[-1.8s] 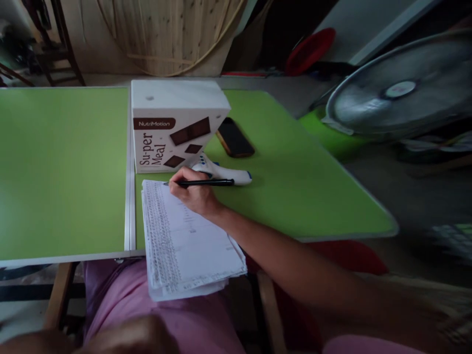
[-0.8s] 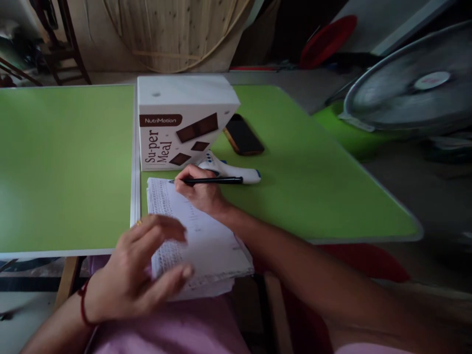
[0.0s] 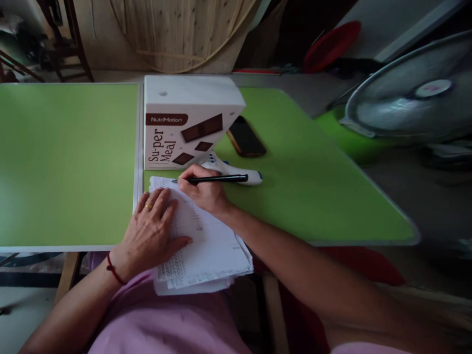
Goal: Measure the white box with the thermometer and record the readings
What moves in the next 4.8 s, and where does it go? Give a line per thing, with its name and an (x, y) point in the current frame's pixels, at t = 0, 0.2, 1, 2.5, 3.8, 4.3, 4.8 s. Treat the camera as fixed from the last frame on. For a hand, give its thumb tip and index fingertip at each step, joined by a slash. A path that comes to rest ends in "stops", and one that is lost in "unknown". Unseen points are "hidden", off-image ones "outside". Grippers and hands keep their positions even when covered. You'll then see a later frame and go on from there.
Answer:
white Super Meal box: (189, 123) (189, 123) (189, 123) (189, 123) (189, 123) (176, 127) (186, 147)
black pen: (213, 179) (213, 179) (213, 178) (219, 176) (198, 208) (204, 207) (204, 207)
left hand: (188, 238)/(175, 205) (188, 238)/(176, 205) (188, 238)/(175, 204) (186, 237)/(176, 205) (147, 171)/(134, 137) (159, 155)/(145, 137) (167, 177)/(166, 153)
right hand: (177, 179)/(182, 184) (177, 178)/(182, 182) (178, 178)/(183, 183) (182, 177)/(187, 181) (196, 216)/(193, 206) (192, 216)/(190, 203) (223, 178)/(216, 164)

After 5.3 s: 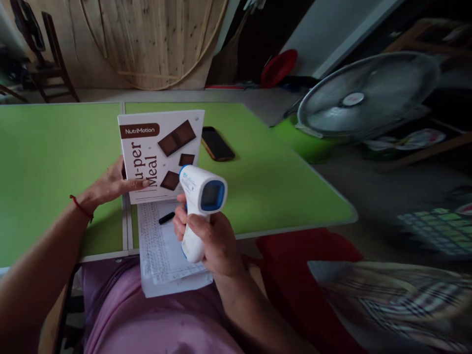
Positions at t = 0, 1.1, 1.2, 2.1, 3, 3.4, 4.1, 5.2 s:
white Super Meal box: (160, 156) (162, 154) (161, 152) (165, 147) (166, 149) (165, 150) (163, 153) (159, 139)
black pen: (171, 215) (171, 215) (171, 215) (171, 215) (171, 215) (171, 215) (171, 215) (182, 212)
white and blue infrared thermometer: (199, 208) (181, 204) (180, 204) (183, 201) (183, 203) (183, 203) (190, 206) (214, 177)
left hand: (153, 185)/(150, 166) (153, 181)/(154, 167) (153, 181)/(154, 167) (158, 178)/(158, 169) (158, 180)/(159, 171) (156, 182)/(155, 171) (154, 186)/(147, 171) (147, 178)/(140, 153)
right hand: (180, 218)/(176, 205) (164, 208)/(166, 210) (164, 207)/(165, 209) (165, 205)/(166, 206) (165, 206)/(167, 208) (165, 207)/(167, 211) (174, 209)/(176, 210) (193, 207)/(185, 205)

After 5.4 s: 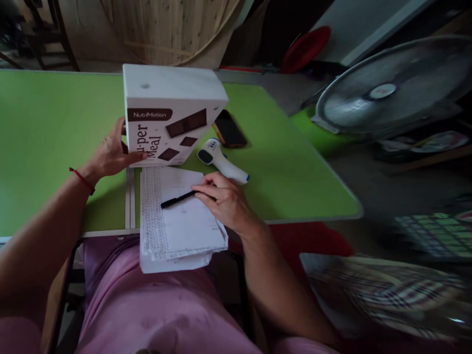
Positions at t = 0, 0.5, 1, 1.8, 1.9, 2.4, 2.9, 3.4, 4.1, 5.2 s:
black pen: (184, 196) (184, 197) (247, 176) (201, 171) (201, 171) (199, 172) (202, 171) stops
left hand: (150, 158)/(140, 129) (152, 151)/(138, 139) (157, 208)/(154, 192) stops
right hand: (196, 191)/(187, 189) (197, 192)/(187, 191) (204, 165)/(207, 165) (168, 169)/(173, 173) (168, 170)/(172, 172) (168, 169)/(172, 172) (169, 169)/(172, 173) (170, 170)/(173, 173) (170, 169)/(174, 172) (173, 168)/(177, 172)

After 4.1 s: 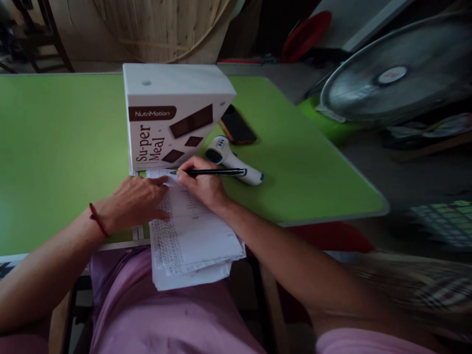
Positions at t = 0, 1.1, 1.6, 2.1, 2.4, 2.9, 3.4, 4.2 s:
black pen: (209, 172) (213, 172) (214, 172) (212, 172) (191, 187) (191, 182) (194, 195) (180, 189)
left hand: (161, 214)/(159, 198) (162, 213)/(158, 198) (161, 213)/(158, 197) (161, 214)/(160, 197) (160, 210)/(158, 199) (155, 158)/(135, 127) (155, 154)/(141, 135) (158, 161)/(147, 140)
right hand: (176, 172)/(180, 174) (179, 171)/(183, 175) (181, 170)/(183, 174) (179, 170)/(182, 173) (208, 177)/(198, 178) (194, 194)/(186, 184) (193, 196)/(181, 201) (218, 172)/(215, 166)

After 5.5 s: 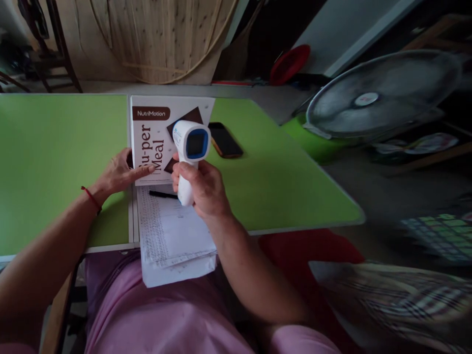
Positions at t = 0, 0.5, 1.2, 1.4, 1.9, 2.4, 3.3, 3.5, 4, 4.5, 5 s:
white Super Meal box: (169, 141) (169, 140) (170, 140) (171, 140) (171, 140) (158, 131) (164, 134) (168, 134) stops
black pen: (173, 196) (173, 196) (173, 196) (173, 196) (173, 196) (173, 196) (181, 198) (180, 196) (192, 170) (190, 178) (197, 178)
white and blue infrared thermometer: (189, 160) (189, 162) (189, 162) (202, 156) (231, 155) (217, 172) (220, 180) stops
left hand: (157, 169)/(149, 159) (159, 168)/(148, 160) (158, 168)/(148, 159) (158, 169)/(147, 160) (158, 168)/(146, 158) (150, 163)/(134, 147) (150, 178)/(136, 147) (147, 183)/(136, 157) (150, 185)/(138, 155) (147, 176)/(140, 151) (150, 183)/(140, 157)
right hand: (174, 164)/(177, 165) (175, 162)/(177, 165) (173, 162)/(176, 168) (181, 162)/(185, 165) (211, 165)/(216, 156) (210, 181)/(214, 168) (197, 202)/(192, 200) (201, 197)/(199, 201) (170, 176)/(173, 175) (168, 185)/(168, 184) (171, 178)/(173, 178)

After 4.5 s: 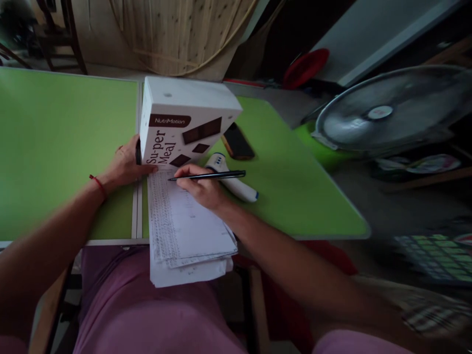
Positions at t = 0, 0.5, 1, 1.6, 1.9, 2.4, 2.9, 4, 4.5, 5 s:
left hand: (153, 169)/(147, 142) (155, 177)/(147, 149) (156, 178)/(146, 147) (152, 187)/(135, 186) (159, 208)/(162, 192) (158, 209)/(164, 185) stops

